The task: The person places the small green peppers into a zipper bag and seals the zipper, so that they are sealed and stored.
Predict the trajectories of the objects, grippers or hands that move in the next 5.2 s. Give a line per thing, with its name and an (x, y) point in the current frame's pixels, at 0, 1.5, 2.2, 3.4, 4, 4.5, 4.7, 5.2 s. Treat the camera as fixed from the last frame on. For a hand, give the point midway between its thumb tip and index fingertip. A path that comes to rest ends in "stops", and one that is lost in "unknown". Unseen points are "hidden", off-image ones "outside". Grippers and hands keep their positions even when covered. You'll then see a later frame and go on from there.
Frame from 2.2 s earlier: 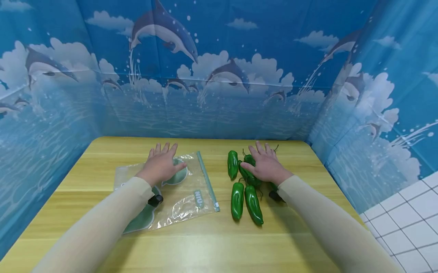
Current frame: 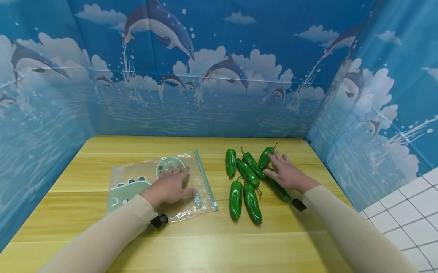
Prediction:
right hand: (273, 163) (217, 163) (211, 172) (207, 175) stops

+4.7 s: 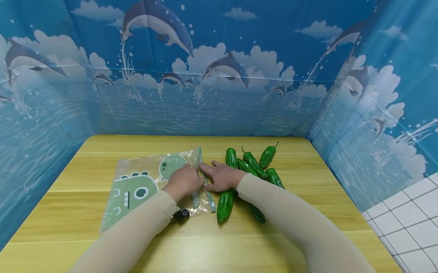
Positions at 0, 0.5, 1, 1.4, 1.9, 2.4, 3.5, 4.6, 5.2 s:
left hand: (206, 177) (202, 173) (202, 174) (203, 174) (201, 175) (198, 176) (193, 176) (203, 186) (205, 187)

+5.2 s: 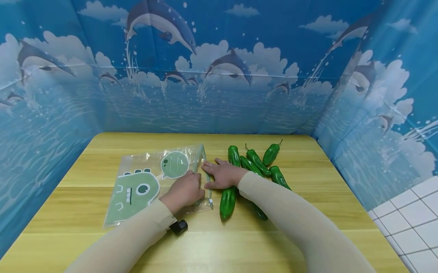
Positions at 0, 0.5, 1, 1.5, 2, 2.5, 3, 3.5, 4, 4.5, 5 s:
clear zipper bag with green dinosaur print: (162, 181) (162, 178) (161, 177) (161, 173) stops
left hand: (208, 184) (202, 176) (203, 175) (197, 170) (193, 172) (191, 175) stops

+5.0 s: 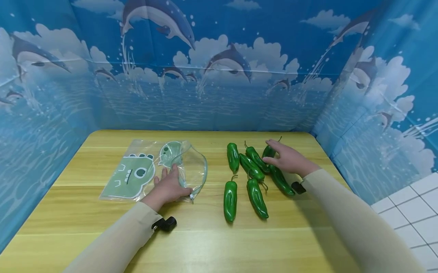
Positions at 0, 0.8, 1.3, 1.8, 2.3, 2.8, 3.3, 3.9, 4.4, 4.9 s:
small green pepper: (282, 181) (283, 179) (285, 174) (287, 173) (286, 173) (286, 173) (283, 159) (231, 158) (208, 161) (198, 165)
right hand: (271, 150) (282, 171) (285, 173) (286, 172) (286, 172) (287, 172) (284, 157) (237, 154) (212, 159) (206, 164)

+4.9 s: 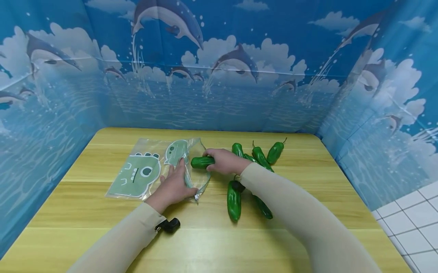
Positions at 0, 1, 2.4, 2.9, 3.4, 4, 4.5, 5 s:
small green pepper: (205, 162) (200, 174) (196, 181) stops
right hand: (211, 163) (210, 170) (208, 179) (207, 182) (204, 182) (220, 179) (237, 205) (241, 204)

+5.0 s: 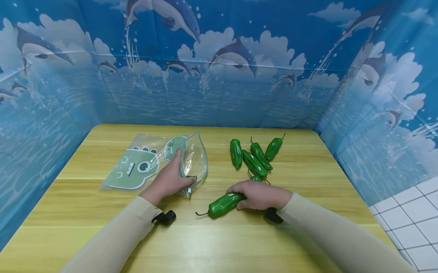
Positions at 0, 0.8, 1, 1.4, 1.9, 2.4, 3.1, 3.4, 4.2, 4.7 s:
small green pepper: (226, 204) (223, 182) (222, 176) (219, 166) (214, 162) (210, 160) (209, 162) (208, 162) (201, 167) (197, 168)
right hand: (239, 201) (236, 182) (235, 175) (232, 167) (228, 164) (222, 161) (221, 162) (220, 163) (214, 165) (214, 165)

